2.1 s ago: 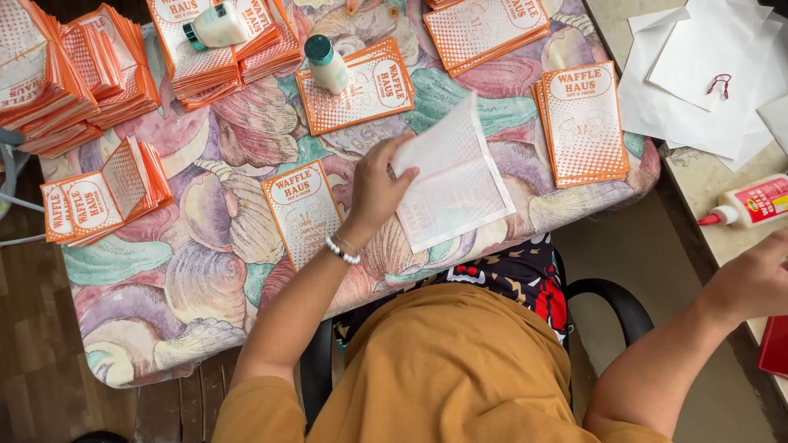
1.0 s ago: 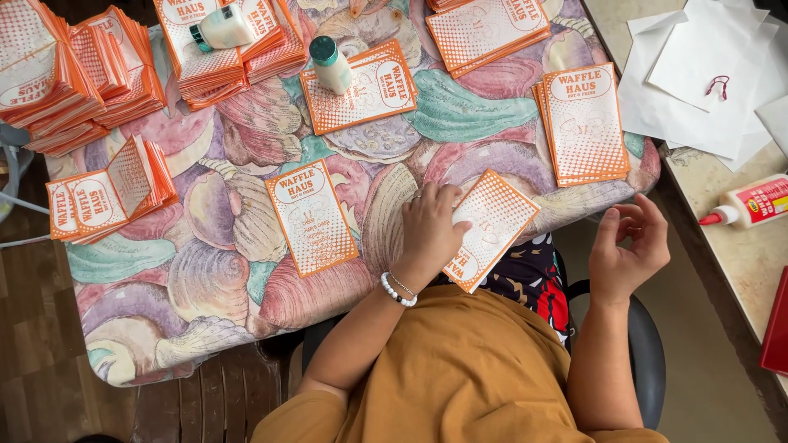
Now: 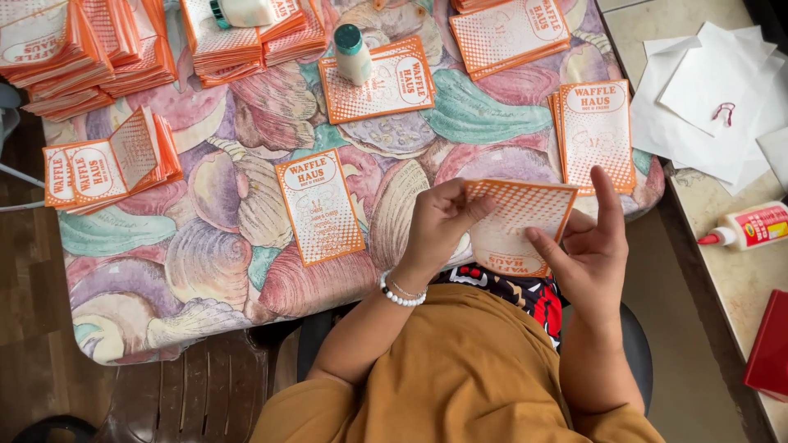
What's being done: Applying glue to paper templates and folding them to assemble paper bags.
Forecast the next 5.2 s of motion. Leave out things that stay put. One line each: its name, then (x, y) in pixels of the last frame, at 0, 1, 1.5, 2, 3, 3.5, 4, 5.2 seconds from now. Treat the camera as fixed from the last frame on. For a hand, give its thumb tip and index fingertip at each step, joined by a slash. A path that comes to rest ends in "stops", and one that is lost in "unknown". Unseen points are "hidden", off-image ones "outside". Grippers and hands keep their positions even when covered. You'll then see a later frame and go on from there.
orange and white Waffle Haus paper bag: (517, 226) (478, 233) (477, 231) (479, 226) (482, 233) (460, 225) (474, 229) (523, 233)
left hand: (494, 207)/(489, 188) (446, 202)/(447, 193) (446, 204)/(448, 197) (443, 207)/(443, 203) (456, 217)/(452, 214) (452, 212)/(456, 210) (450, 211)/(453, 208) (456, 214)/(451, 201)
right hand: (531, 237)/(606, 170) (516, 200)/(590, 152) (520, 202)/(604, 159) (525, 206)/(596, 164) (563, 201)/(626, 170) (472, 208)/(478, 209) (502, 218)/(535, 163) (576, 215)/(626, 182)

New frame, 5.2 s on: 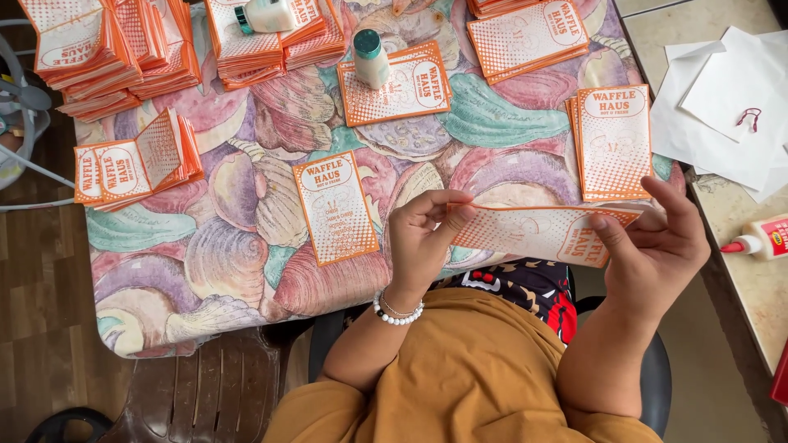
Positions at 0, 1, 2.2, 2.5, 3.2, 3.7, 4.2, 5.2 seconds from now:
orange and white Waffle Haus paper bag: (542, 233) (532, 236) (497, 220) (496, 224) (514, 223) (490, 209) (491, 207) (644, 140)
left hand: (474, 212)/(469, 199) (467, 208)/(463, 202) (480, 222)/(480, 211) (479, 223)/(482, 216) (451, 193)/(450, 190) (456, 228)/(466, 199) (454, 229)/(465, 199) (382, 256)/(368, 224)
right hand: (596, 215)/(649, 182) (607, 217)/(671, 188) (512, 208)/(524, 217) (519, 210)/(526, 220) (584, 186)/(586, 190) (518, 170)/(519, 140) (523, 195)/(521, 160) (641, 154)/(664, 127)

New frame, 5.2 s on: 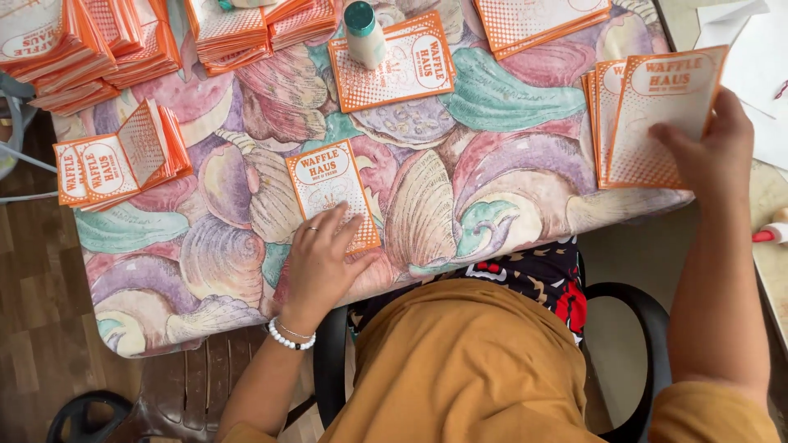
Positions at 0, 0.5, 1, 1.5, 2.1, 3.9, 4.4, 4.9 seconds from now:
orange and white Waffle Haus paper bag: (662, 119) (647, 114) stops
orange and white Waffle Haus paper bag: (332, 199) (325, 198) (436, 219) (466, 209) (452, 240) (493, 153) stops
white glue bottle with red label and nozzle: (777, 233) (777, 233) (777, 233) (777, 233) (777, 233) (777, 233) (663, 229) (578, 226)
left hand: (380, 255)/(363, 221) (363, 242)/(369, 225) (441, 270)/(454, 260) (478, 278)/(487, 252) (471, 273)/(497, 239) (482, 205)/(506, 175) (487, 193)/(511, 163) (459, 214)/(473, 176)
right hand: (658, 134)/(685, 104) (672, 127)/(704, 111) (480, 212)/(472, 187) (482, 216)/(503, 189) (465, 245)/(473, 226) unknown

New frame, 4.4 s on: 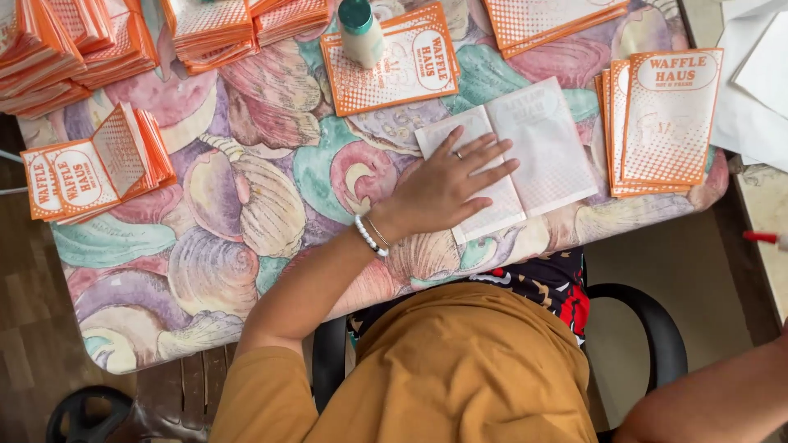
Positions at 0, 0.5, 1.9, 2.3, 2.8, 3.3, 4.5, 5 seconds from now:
white glue bottle with red label and nozzle: (678, 239) (584, 234) (513, 232) (539, 222) (568, 215) (554, 223) (568, 220) (577, 216)
left hand: (490, 200)/(517, 169) (460, 221)/(476, 181) (457, 230)/(477, 174) (456, 228)/(479, 198) stops

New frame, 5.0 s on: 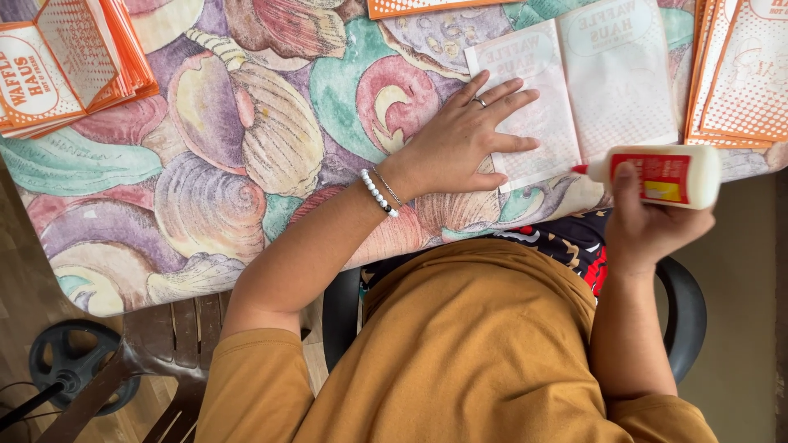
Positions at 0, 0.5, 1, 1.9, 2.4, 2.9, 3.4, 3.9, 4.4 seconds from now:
orange and white Waffle Haus paper bag: (571, 90) (575, 92) (520, 105) (547, 87) (536, 85) stops
white glue bottle with red label and nozzle: (654, 175) (654, 176) (740, 204) (695, 182) (554, 182) (566, 180) (585, 180) (585, 182) (550, 182)
left hand: (504, 179)/(537, 147) (503, 182)/(538, 148) (504, 182)/(537, 166) (518, 166)/(536, 141) (478, 183)/(508, 146) stops
right hand: (634, 162)/(643, 186) (638, 162)/(642, 185) (717, 197)/(765, 208) (677, 170)/(687, 184) (530, 186)/(564, 167) (540, 182)/(573, 169) (557, 179)/(582, 177) (557, 180)/(588, 171) (522, 187)/(557, 171)

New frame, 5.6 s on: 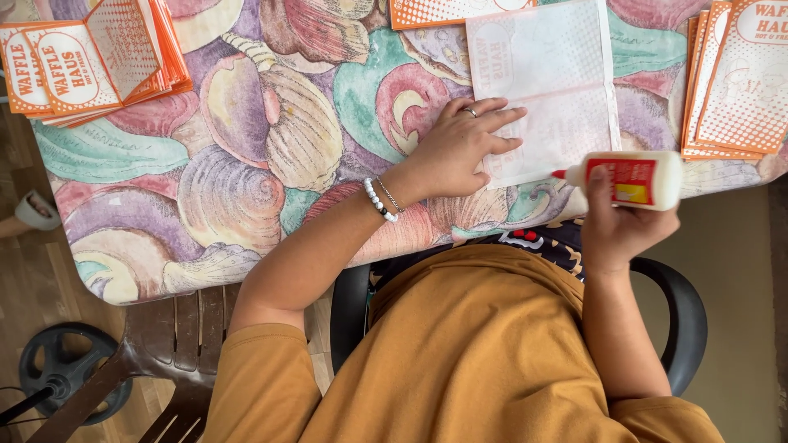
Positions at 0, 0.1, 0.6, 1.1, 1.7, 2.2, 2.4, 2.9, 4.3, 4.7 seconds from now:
orange and white Waffle Haus paper bag: (544, 91) (544, 91) (544, 93) (544, 92) (542, 91) (543, 93) (542, 91) (542, 93) (597, 131) (598, 179)
white glue bottle with red label and nozzle: (623, 180) (604, 183) (609, 181) (692, 173) (698, 173) (677, 175) (691, 172) (726, 180) hidden outside
left hand: (481, 173)/(520, 147) (481, 173)/(520, 146) (482, 173)/(521, 146) (482, 173)/(522, 146) (481, 173)/(519, 146) (481, 174)/(520, 145) (481, 173)/(520, 145) (482, 177)/(518, 146) (526, 118)/(565, 94) (508, 143)/(554, 108)
right hand: (606, 165)/(620, 183) (588, 169)/(603, 189) (590, 168)/(608, 185) (669, 157)/(689, 175) (677, 155)/(687, 175) (655, 160)/(668, 178) (671, 156)/(690, 173) (709, 160)/(744, 166) unknown

